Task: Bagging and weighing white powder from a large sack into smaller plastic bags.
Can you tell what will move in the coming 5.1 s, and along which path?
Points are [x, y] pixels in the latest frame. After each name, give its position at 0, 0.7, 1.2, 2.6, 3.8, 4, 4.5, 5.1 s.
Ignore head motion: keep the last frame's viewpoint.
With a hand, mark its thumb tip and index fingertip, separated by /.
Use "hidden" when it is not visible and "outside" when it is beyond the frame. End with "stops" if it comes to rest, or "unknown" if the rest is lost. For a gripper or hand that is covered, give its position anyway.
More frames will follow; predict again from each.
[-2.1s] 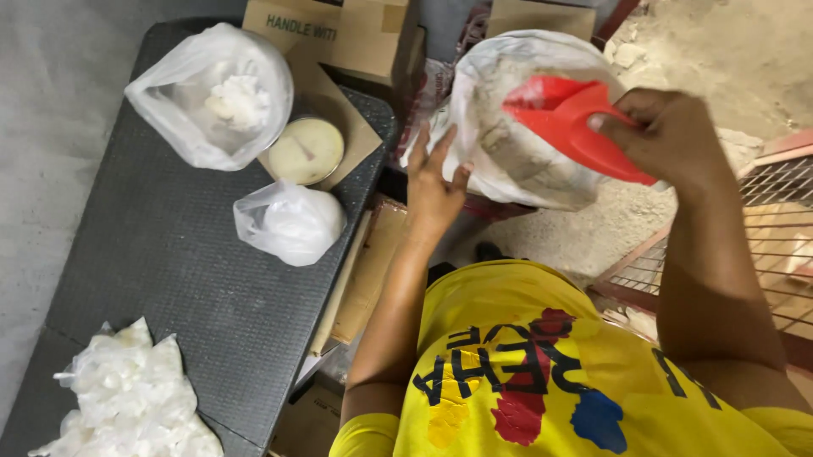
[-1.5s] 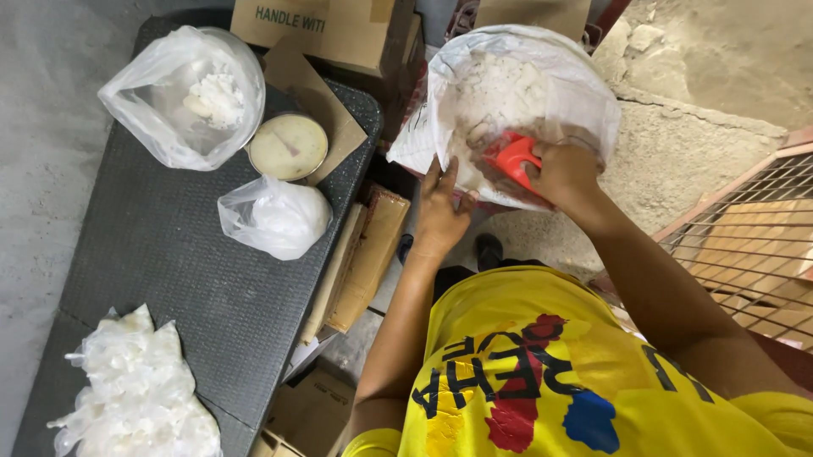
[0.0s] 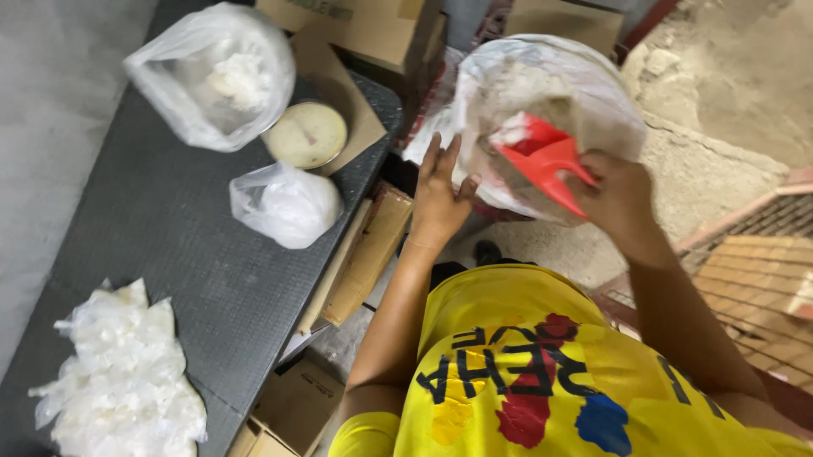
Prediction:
red plastic scoop: [544, 159] [311, 134] [249, 92] [546, 133] [528, 165] [517, 163] [502, 148] [525, 156]
left hand: [477, 181]/[459, 136] [256, 181]/[201, 162] [257, 171]/[231, 153] [483, 177]/[461, 137] [472, 174]/[457, 140] [472, 174]/[457, 141] [472, 175]/[456, 142] [446, 164]/[426, 130]
right hand: [563, 176]/[578, 164] [335, 143]/[347, 115] [277, 100]/[280, 98] [555, 136]/[571, 130] [544, 176]/[549, 162] [531, 180]/[540, 167] [517, 162]/[523, 155] [549, 181]/[559, 172]

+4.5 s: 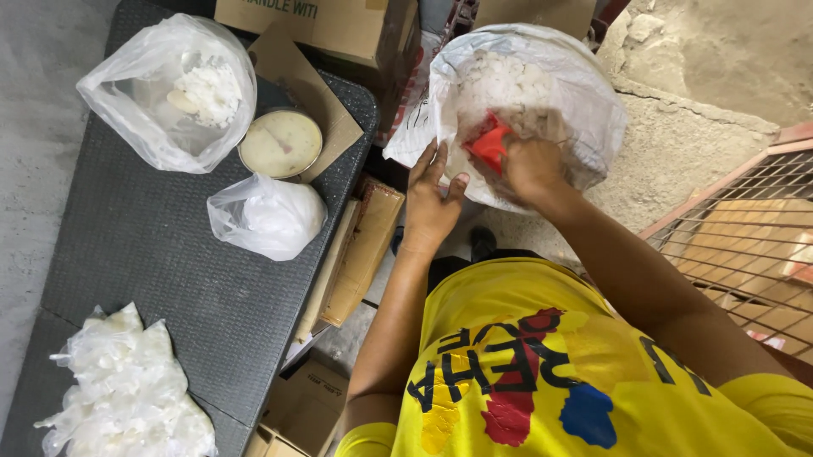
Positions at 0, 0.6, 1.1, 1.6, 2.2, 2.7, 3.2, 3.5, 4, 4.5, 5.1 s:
red plastic scoop: [489, 143] [518, 155] [367, 164] [216, 131] [317, 113] [523, 160] [493, 152] [536, 175] [508, 169] [495, 157] [496, 228]
left hand: [463, 178]/[443, 144] [435, 169]/[411, 136] [293, 194]/[246, 164] [241, 196]/[202, 180] [237, 176]/[184, 150] [436, 185]/[405, 153] [452, 186]/[434, 141] [460, 189]/[439, 144] [467, 192]/[444, 145] [463, 195]/[437, 149] [379, 220]/[344, 191]
right hand: [506, 157]/[512, 148] [545, 179]/[555, 169] [405, 179]/[422, 164] [247, 127]/[243, 116] [364, 123]/[379, 103] [552, 177]/[564, 159] [536, 182]/[519, 169] [560, 185]/[554, 177] [522, 191]/[532, 179] [508, 178]/[518, 169] [537, 250]/[545, 232]

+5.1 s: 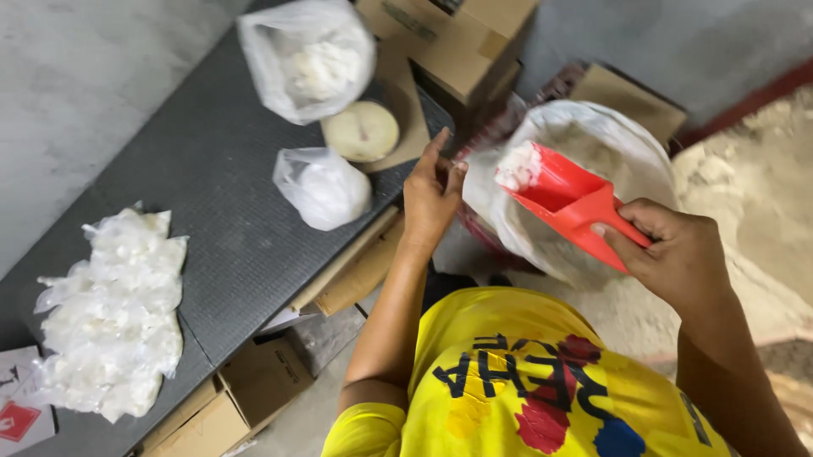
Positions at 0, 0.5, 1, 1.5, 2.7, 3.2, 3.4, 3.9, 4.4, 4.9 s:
red plastic scoop: [569, 201] [366, 96] [311, 62] [457, 73] [591, 169] [577, 153] [576, 153] [565, 140] [573, 152] [513, 149]
left hand: [463, 165]/[443, 130] [316, 135]/[272, 107] [315, 127]/[287, 103] [364, 109]/[339, 71] [523, 166]/[513, 128] [526, 174]/[520, 133] [527, 173]/[520, 132] [531, 173]/[524, 133] [522, 175]/[516, 135] [429, 140]/[415, 101]
right hand: [603, 230]/[616, 216] [392, 111]/[402, 91] [337, 74]/[333, 69] [483, 90]/[501, 87] [603, 186]/[616, 183] [587, 175]/[596, 164] [585, 174]/[595, 170] [575, 163]/[583, 156] [590, 176]/[601, 170] [544, 176]/[560, 171]

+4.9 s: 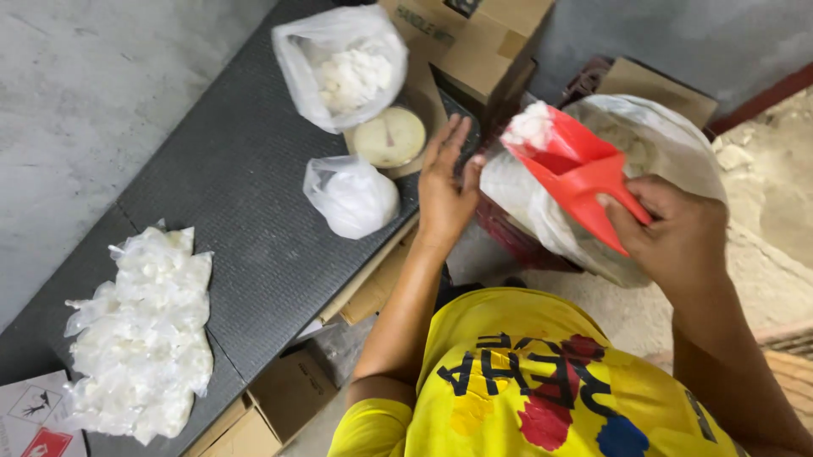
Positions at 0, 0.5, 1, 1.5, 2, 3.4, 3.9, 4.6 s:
red plastic scoop: [574, 171] [392, 86] [394, 69] [671, 131] [592, 153] [574, 159] [578, 155] [539, 167]
left hand: [481, 160]/[469, 121] [360, 139]/[321, 107] [359, 132]/[331, 101] [482, 141]/[482, 104] [539, 190]/[541, 153] [537, 181]/[535, 148] [536, 181]/[535, 148] [454, 163]/[445, 131]
right hand: [609, 200]/[626, 194] [415, 94]/[423, 81] [419, 89]/[427, 72] [706, 150]/[726, 148] [600, 167]/[612, 159] [579, 179]/[594, 182] [586, 174]/[600, 180] [574, 191]/[593, 180]

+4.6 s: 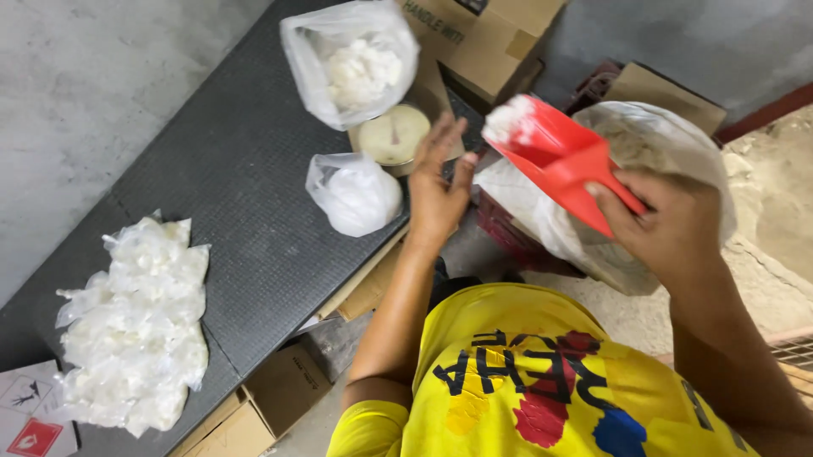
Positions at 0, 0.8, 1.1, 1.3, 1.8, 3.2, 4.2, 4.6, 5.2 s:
red plastic scoop: [561, 161] [296, 59] [338, 64] [423, 68] [608, 191] hidden hidden [417, 277] [417, 277]
clear plastic bag of white powder: [352, 66] [352, 66] [352, 66] [352, 66] [352, 66] [288, 133] [286, 129] [284, 142] [307, 95]
left hand: [473, 156]/[467, 123] [357, 137]/[330, 108] [346, 127]/[328, 102] [388, 133]/[376, 106] [509, 192]/[512, 165] [254, 132]/[225, 104] [254, 125]/[237, 98] [249, 128]/[240, 118] [311, 85]/[304, 65]
right hand: [597, 185]/[617, 174] [385, 75]/[404, 68] [443, 85]/[457, 77] [516, 92]/[526, 82] [628, 193]/[649, 188] [246, 142]/[246, 124] [282, 94]/[255, 96] [271, 146]/[261, 128] outside

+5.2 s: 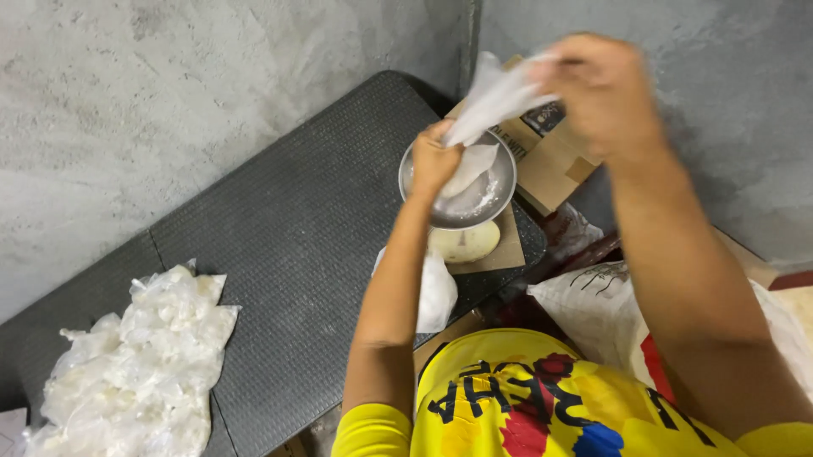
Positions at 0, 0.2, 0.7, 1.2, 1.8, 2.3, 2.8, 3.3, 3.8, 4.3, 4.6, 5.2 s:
clear plastic bag of white powder: [467, 152] [460, 156] [486, 164] [414, 214] [360, 285] [359, 286] [360, 287] [349, 298] [266, 341] [227, 352] [218, 369] [218, 369]
left hand: [463, 144]/[464, 125] [456, 145]/[459, 130] [446, 146]/[447, 140] [389, 216]/[397, 207] [347, 292]/[355, 286] [339, 286]/[341, 283] [343, 291]/[347, 288] [334, 308]/[312, 304] [235, 377]/[229, 377] [199, 379]/[186, 376] [230, 331]/[221, 322] [400, 259]/[405, 243]
right hand: [537, 76]/[536, 74] [612, 110]/[608, 117] [435, 192]/[422, 181] [425, 195]/[423, 168] [354, 302]/[350, 294] [348, 287]/[345, 284] [354, 282]/[355, 276] [338, 293]/[339, 292] [237, 336]/[240, 335] [218, 345]/[214, 335] [249, 331]/[245, 321] [412, 261]/[408, 255]

